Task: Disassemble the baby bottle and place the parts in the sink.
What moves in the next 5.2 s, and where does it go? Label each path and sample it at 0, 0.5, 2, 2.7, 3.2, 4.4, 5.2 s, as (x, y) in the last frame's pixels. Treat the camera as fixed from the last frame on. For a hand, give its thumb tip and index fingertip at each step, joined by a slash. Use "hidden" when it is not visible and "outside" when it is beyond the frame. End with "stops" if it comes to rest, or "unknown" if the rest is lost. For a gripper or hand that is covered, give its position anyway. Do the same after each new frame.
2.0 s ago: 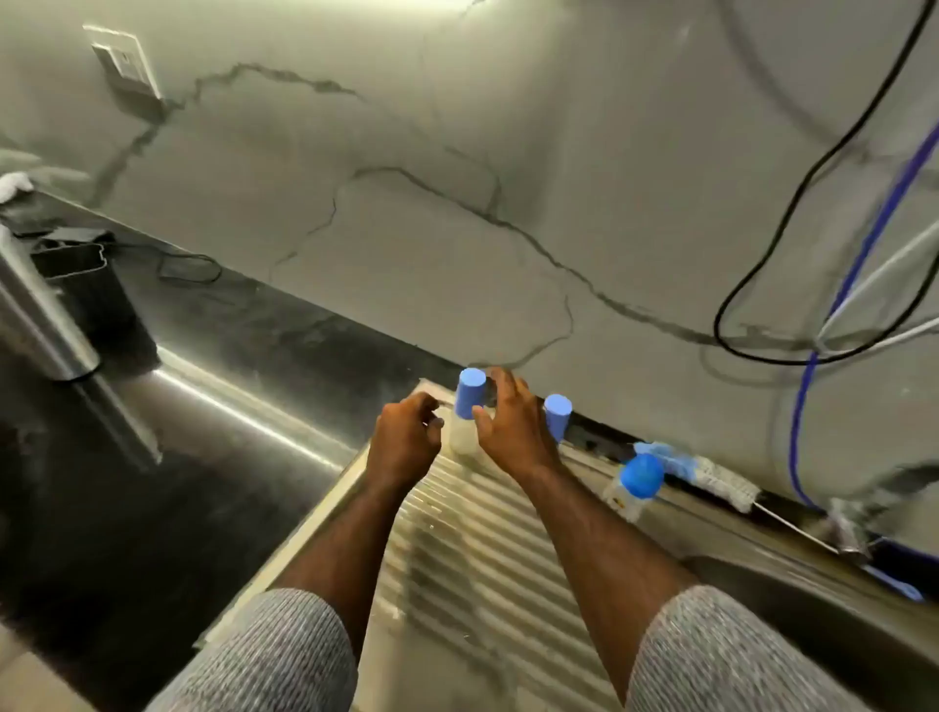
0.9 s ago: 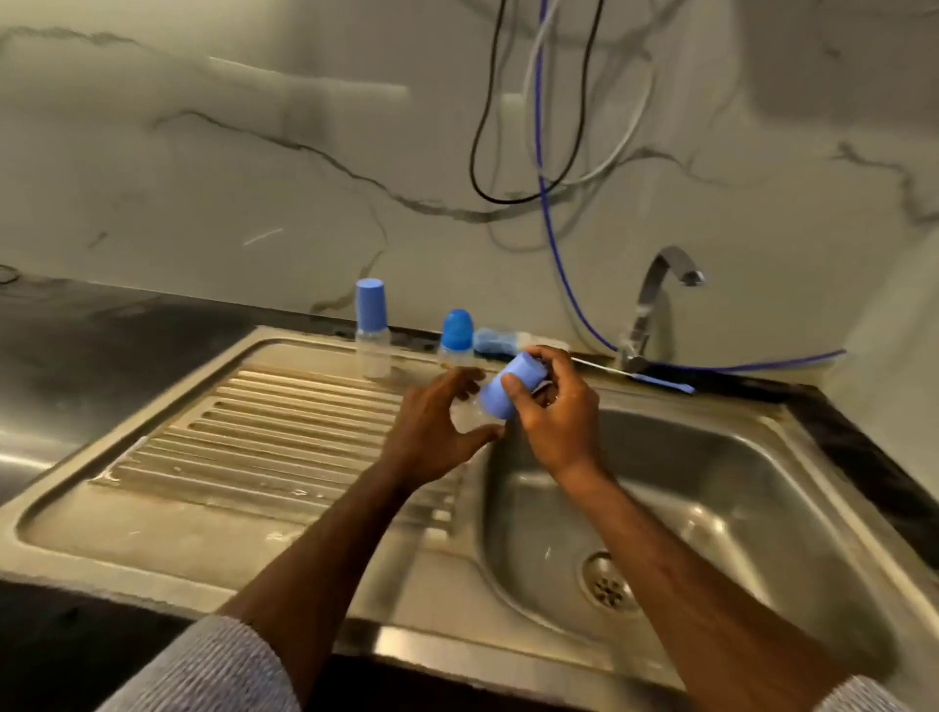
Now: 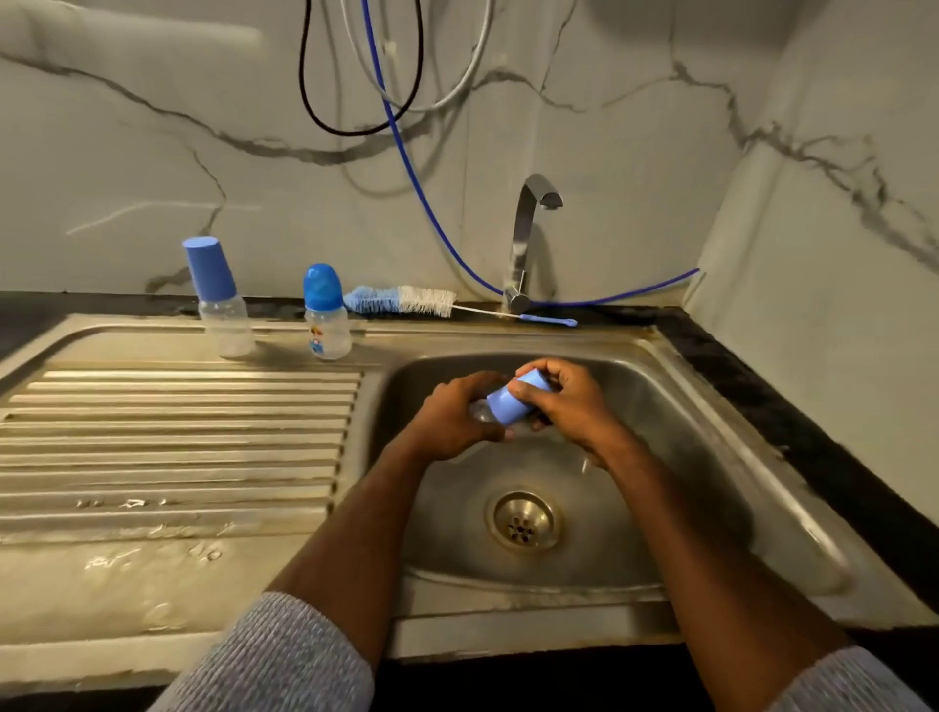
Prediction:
clear baby bottle body: (480, 413) (484, 414) (500, 418) (497, 394) (500, 378) (507, 391) (491, 412)
tall blue bottle cap: (519, 396) (528, 407) (593, 452) (600, 456) stops
blue screw ring: hidden hidden (511, 389) (519, 384) (534, 368) (531, 358) (511, 380)
clear bottle nipple: hidden hidden (518, 374) (533, 372) (555, 360) (548, 346) (519, 364)
left hand: (508, 436)/(501, 377) (510, 436)/(507, 392) (523, 411)/(505, 385) (530, 409)/(514, 378) (520, 407)/(504, 365) (519, 398)/(509, 372) (498, 432)/(489, 387)
right hand: (510, 387)/(516, 377) (522, 398)/(521, 393) (597, 456)/(600, 435) (530, 403)/(529, 381) (528, 356)/(531, 368) (530, 371)/(539, 340) (503, 398)/(519, 351)

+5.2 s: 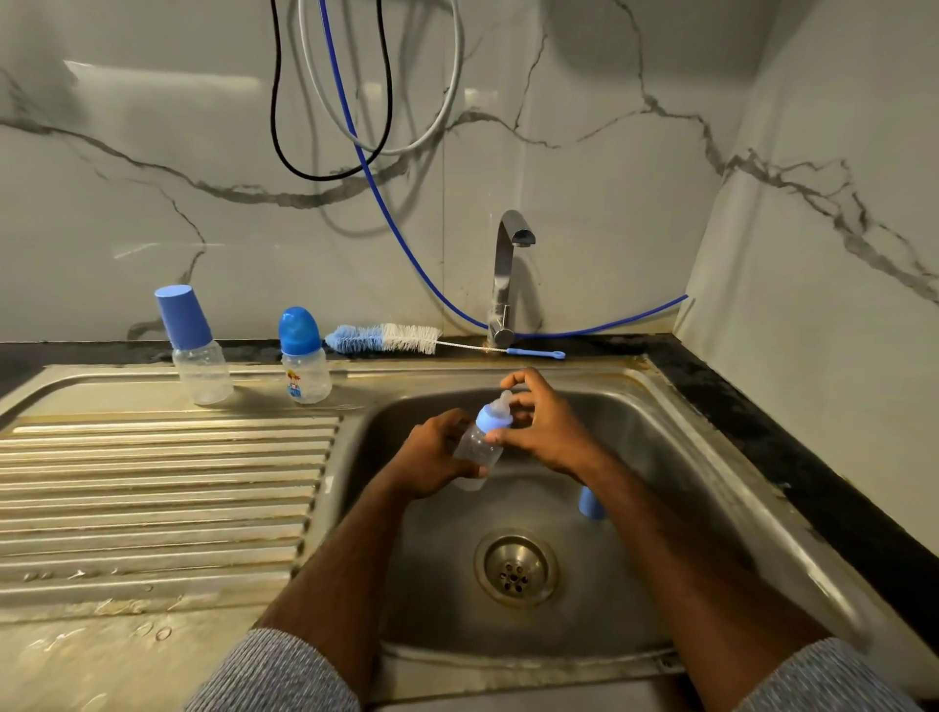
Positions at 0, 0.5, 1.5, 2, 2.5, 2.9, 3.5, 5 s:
clear baby bottle body: (475, 454) (439, 465) (432, 481) (428, 495) stops
blue screw ring: (494, 420) (504, 438) (497, 446) (484, 406) (485, 407) (489, 416) (489, 406) (541, 502)
clear bottle nipple: (502, 402) (512, 425) (514, 437) (504, 407) (505, 409) (505, 418) hidden (481, 444)
left hand: (483, 474)/(474, 426) (447, 494)/(428, 447) (440, 509)/(410, 453) (494, 444)/(490, 405) (489, 426)/(482, 391) (495, 431)/(492, 401) (493, 426)/(489, 394) (488, 457)/(485, 440)
right hand: (485, 440)/(501, 390) (501, 464)/(498, 412) (493, 467)/(491, 436) (491, 414)/(490, 395) (499, 422)/(494, 396) (497, 423)/(500, 416) (505, 413)/(503, 402) (539, 507)/(541, 477)

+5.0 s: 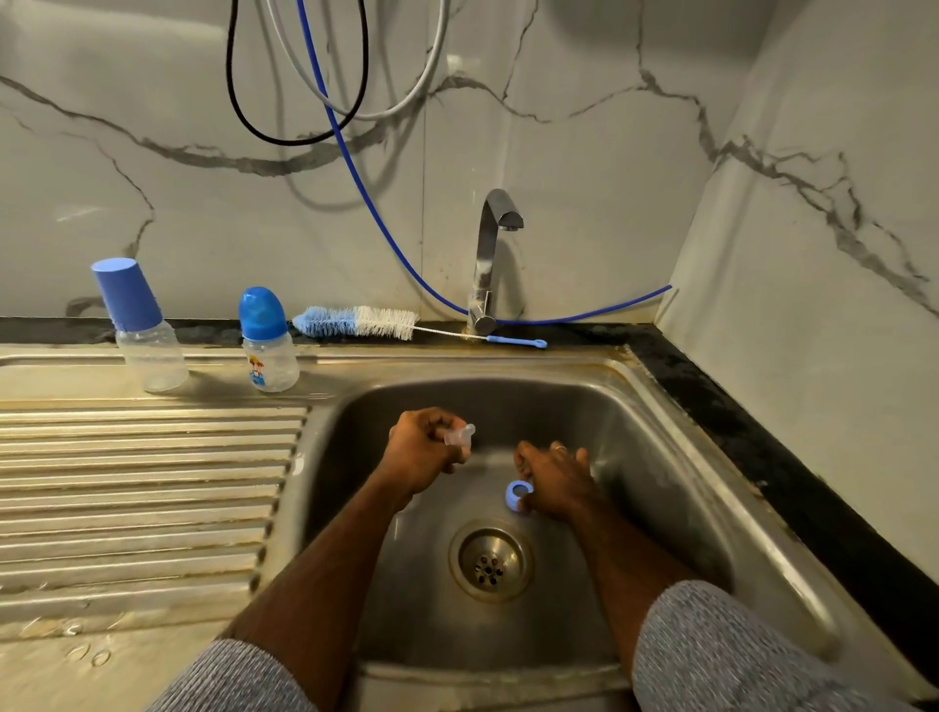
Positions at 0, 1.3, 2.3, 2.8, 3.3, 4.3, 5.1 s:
clear bottle nipple: (459, 437) (472, 480) (462, 502) (462, 502) (462, 502) (462, 502) hidden
clear baby bottle body: (154, 358) (154, 358) (154, 358) (154, 358) (146, 363) (452, 432) (463, 448)
tall blue bottle cap: (128, 294) (128, 294) (128, 294) (128, 294) (113, 301) (497, 419) (574, 464)
left hand: (466, 450)/(463, 432) (435, 442)/(422, 435) (396, 387)/(392, 395) (108, 392)/(96, 405) (47, 377)/(44, 388) (484, 461)/(479, 395) (495, 463)/(481, 440)
right hand: (516, 499)/(519, 469) (478, 476)/(459, 453) (445, 418)/(438, 407) (200, 356)/(172, 339) (99, 314)/(94, 261) (490, 411)/(497, 395) (558, 441)/(574, 447)

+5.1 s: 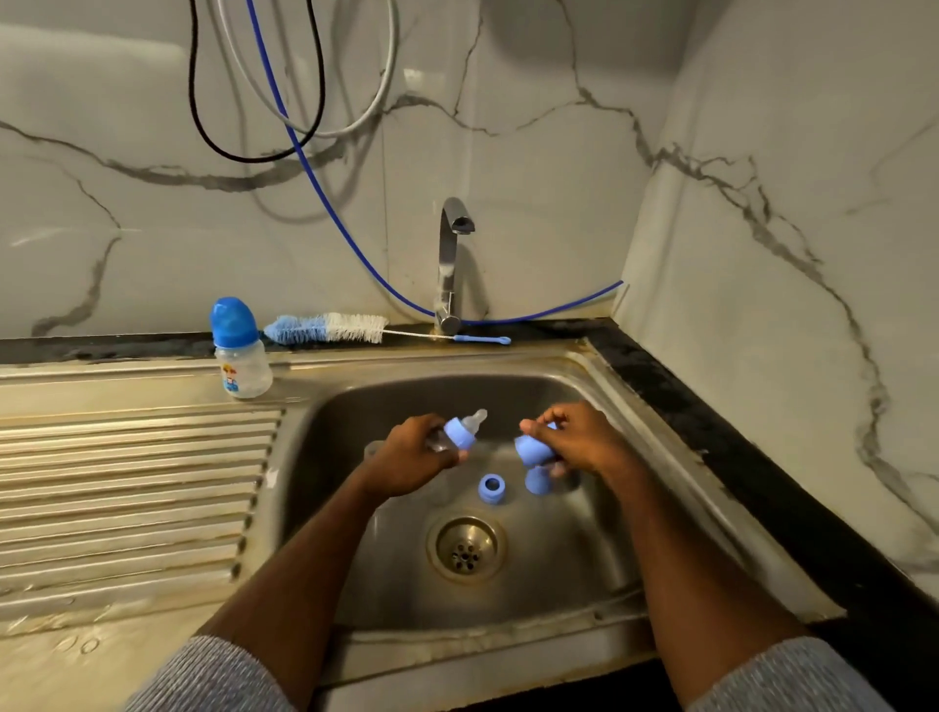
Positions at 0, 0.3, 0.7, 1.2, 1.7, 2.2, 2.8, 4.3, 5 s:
clear baby bottle body: (436, 442) (452, 446) (456, 464) (451, 448) (459, 452) (432, 465) (426, 474) (370, 537) (356, 553)
tall blue bottle cap: (536, 446) (558, 493) (569, 528) stops
blue screw ring: (459, 433) (478, 433) (480, 438) (476, 436) (485, 446) (468, 448) (457, 458) stops
clear bottle nipple: (475, 420) (494, 421) (494, 422) (491, 422) (505, 435) (487, 436) (478, 447) (481, 448) (480, 455)
left hand: (464, 451)/(451, 432) (486, 453)/(484, 427) (489, 457)/(487, 437) (483, 460)/(475, 432) (488, 477)/(470, 439) (460, 467)/(453, 455) (452, 491)/(448, 466) (365, 538)/(379, 494) (372, 550)/(384, 489)
right hand: (521, 427)/(537, 432) (568, 498)/(546, 491) (586, 534)/(563, 506) (524, 463)/(516, 443) (472, 436)/(479, 444) (473, 466)/(455, 431) (462, 476)/(453, 449) (470, 481)/(449, 444) (470, 486)/(450, 449)

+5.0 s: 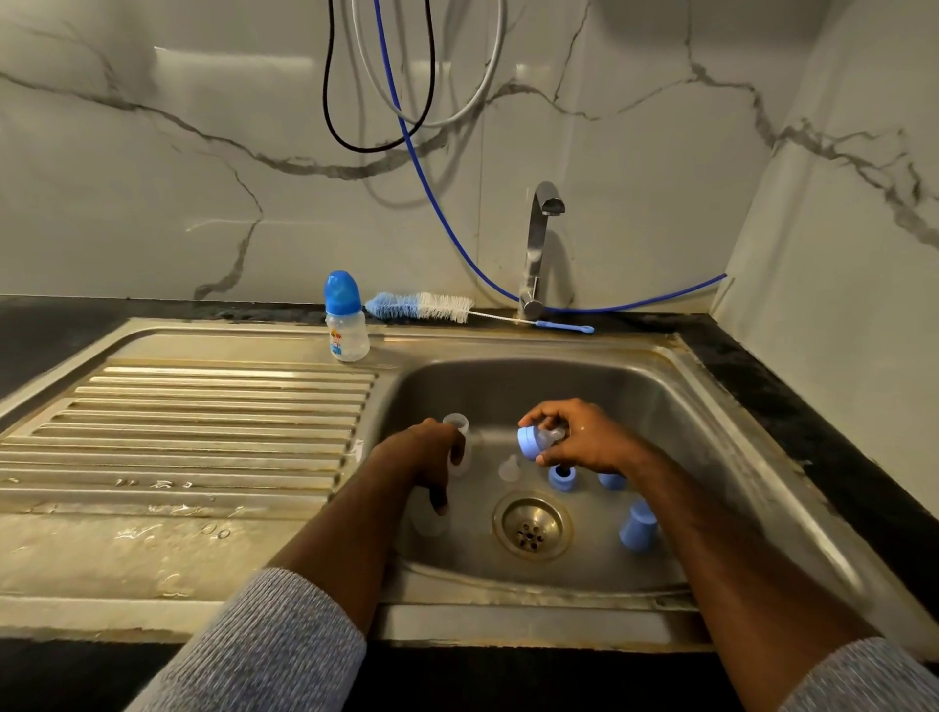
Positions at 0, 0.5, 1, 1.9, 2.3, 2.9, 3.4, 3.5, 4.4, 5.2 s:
blue screw ring: (530, 440) (518, 401) (517, 394) (518, 407) (523, 400) (528, 391) (536, 393) (553, 420) (588, 529) (588, 529)
clear bottle nipple: (552, 436) (538, 400) (537, 392) hidden hidden (513, 388) (505, 402) (492, 408) (510, 417) (494, 492)
left hand: (442, 509)/(457, 457) (514, 419)/(519, 382) (513, 400)/(518, 377) (512, 411)/(517, 389) (520, 413)/(523, 380) (523, 403)/(520, 377) (507, 419)/(502, 396) (503, 424)/(497, 403) (513, 435)/(512, 415) (467, 424)/(462, 396)
right hand: (539, 464)/(523, 427) (523, 418)/(526, 385) (529, 398)/(533, 387) (523, 417)/(524, 409) (538, 400)/(536, 389) (545, 393)/(536, 384) (535, 402)/(546, 378) (550, 432)/(557, 399) (569, 490)/(565, 463) (502, 482)/(497, 476)

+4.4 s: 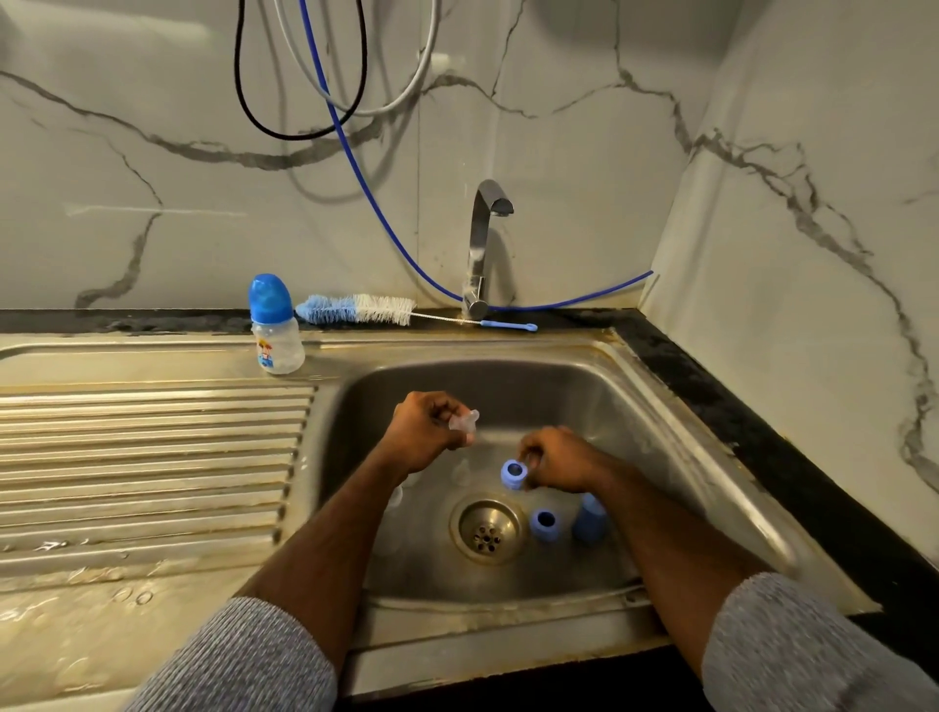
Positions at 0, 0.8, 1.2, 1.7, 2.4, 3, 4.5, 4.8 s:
clear bottle nipple: (464, 423) (450, 500) (439, 525) (437, 538) stops
cartoon-printed baby bottle: (277, 346) (277, 346) (277, 346) (277, 346) (277, 346) (354, 350) (491, 430) (474, 426)
blue domed bottle cap: (270, 297) (270, 297) (270, 297) (270, 297) (270, 297) (397, 317) (541, 425) (553, 415)
left hand: (469, 441)/(466, 421) (420, 434)/(412, 404) (420, 424)/(409, 405) (413, 386)/(406, 385) (232, 344)/(239, 335) (292, 337)/(304, 339) (517, 452)/(527, 401) (490, 445)/(481, 408)
right hand: (525, 489)/(519, 463) (459, 490)/(452, 483) (447, 517)/(438, 511) (446, 466)/(433, 465) (294, 315)/(285, 261) (369, 326)/(389, 293) (530, 425)/(523, 396) (546, 433)/(545, 386)

